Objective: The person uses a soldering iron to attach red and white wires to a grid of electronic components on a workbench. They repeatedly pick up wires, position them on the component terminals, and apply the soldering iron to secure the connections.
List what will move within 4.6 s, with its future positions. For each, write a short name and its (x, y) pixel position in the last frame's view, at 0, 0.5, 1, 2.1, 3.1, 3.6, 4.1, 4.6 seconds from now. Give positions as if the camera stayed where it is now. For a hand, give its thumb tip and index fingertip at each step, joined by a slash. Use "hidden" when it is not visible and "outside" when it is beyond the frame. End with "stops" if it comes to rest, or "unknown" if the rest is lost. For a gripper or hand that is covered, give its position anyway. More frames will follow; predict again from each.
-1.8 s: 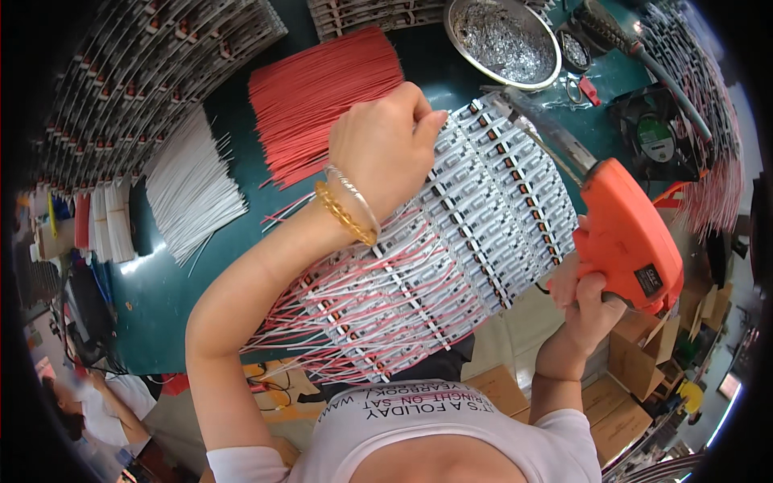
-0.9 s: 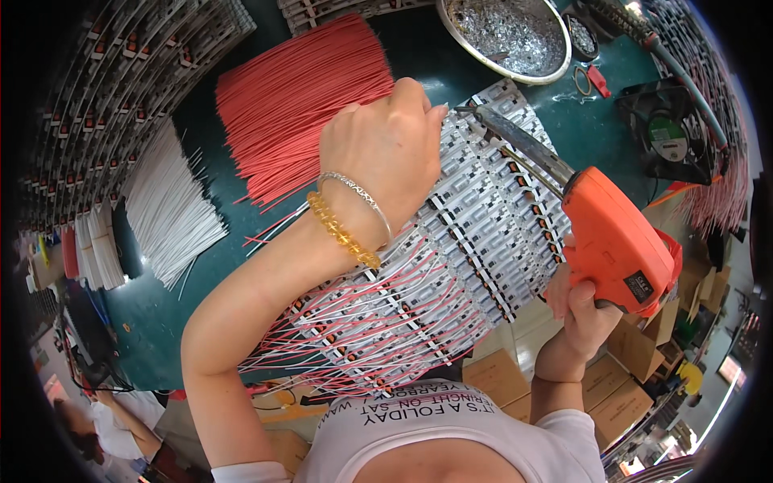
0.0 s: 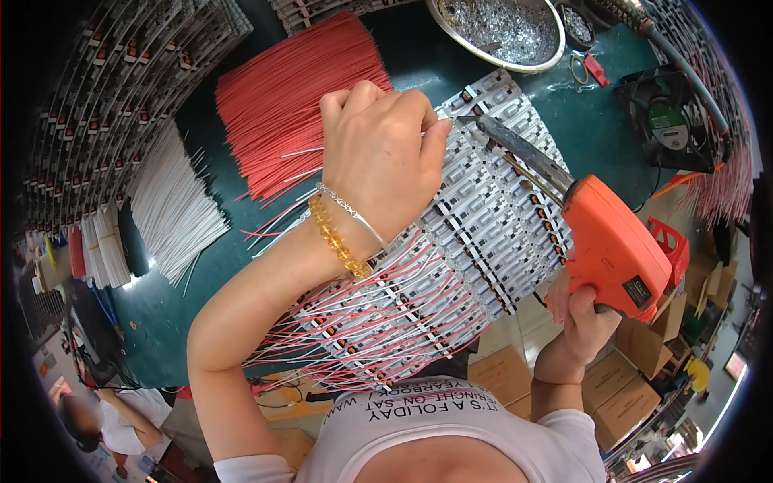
orange soldering gun: (606, 235) (608, 242) (606, 255) (618, 279) (609, 281) (613, 291) (596, 292) (613, 289)
small bunch of white wires: (308, 169) (308, 170) (310, 167) (312, 162) (328, 145) (325, 150) (342, 143) (339, 139)
left hand: (444, 127)/(424, 137) (446, 127)/(424, 132) (448, 139)/(435, 141) (440, 158)/(439, 150) (460, 153)/(451, 157) (463, 165)/(459, 168) stops
right hand: (580, 288)/(579, 242) (580, 295)/(580, 237) (583, 305)/(575, 250) (590, 324)/(584, 259) (580, 329)/(580, 265) (586, 335)/(581, 270) (565, 334)/(568, 282) (585, 335)/(584, 273)

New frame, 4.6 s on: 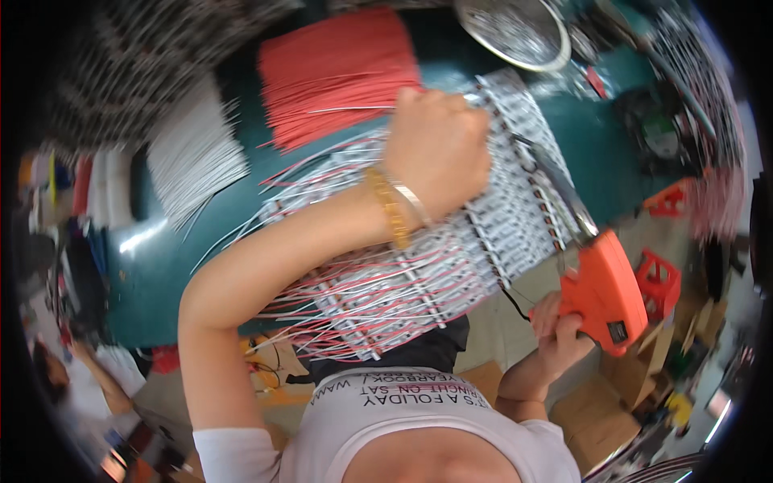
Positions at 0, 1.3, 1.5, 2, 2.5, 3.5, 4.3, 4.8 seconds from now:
orange soldering gun: (604, 280) (607, 295) (593, 293) (596, 298) (603, 309) (597, 312) (586, 317) (598, 326)
small bunch of white wires: (368, 109) (371, 136) (373, 144) (380, 148) (376, 155) (377, 166) (396, 173) (395, 169)
left hand: (478, 147)/(468, 147) (481, 161)/(472, 156) (483, 165)/(474, 162) (488, 165)/(479, 164) (497, 177)/(483, 176) (495, 180)/(478, 183) (502, 192)/(492, 199) (511, 188)/(503, 193)
right hand: (576, 320)/(576, 267) (580, 332)/(577, 274) (568, 331)/(565, 277) (563, 330)/(565, 283) (572, 343)/(577, 291) (567, 348)/(568, 293) (555, 350)/(561, 308) (569, 358)/(570, 305)

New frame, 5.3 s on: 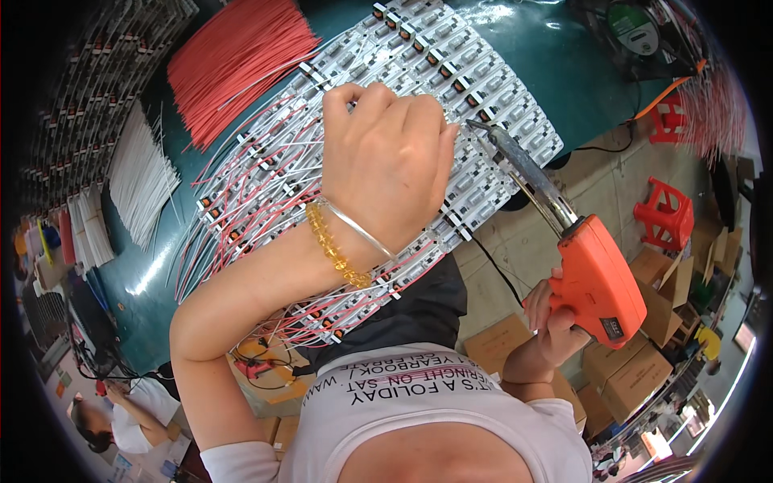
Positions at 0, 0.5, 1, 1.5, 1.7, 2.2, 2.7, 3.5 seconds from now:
orange soldering gun: (595, 272) (598, 276) (582, 268) (582, 269) (584, 277) (613, 282) (596, 285) (599, 294)
small bunch of white wires: (313, 144) (318, 144) (315, 143) (316, 142) (310, 144) (295, 150) (322, 171) (323, 172)
right hand: (564, 321)/(555, 259) (565, 324)/(561, 258) (540, 316)/(546, 269) (549, 315)/(551, 256) (549, 320)/(552, 263) (582, 332)/(572, 258) (565, 332)/(560, 269) (564, 338)/(563, 268)

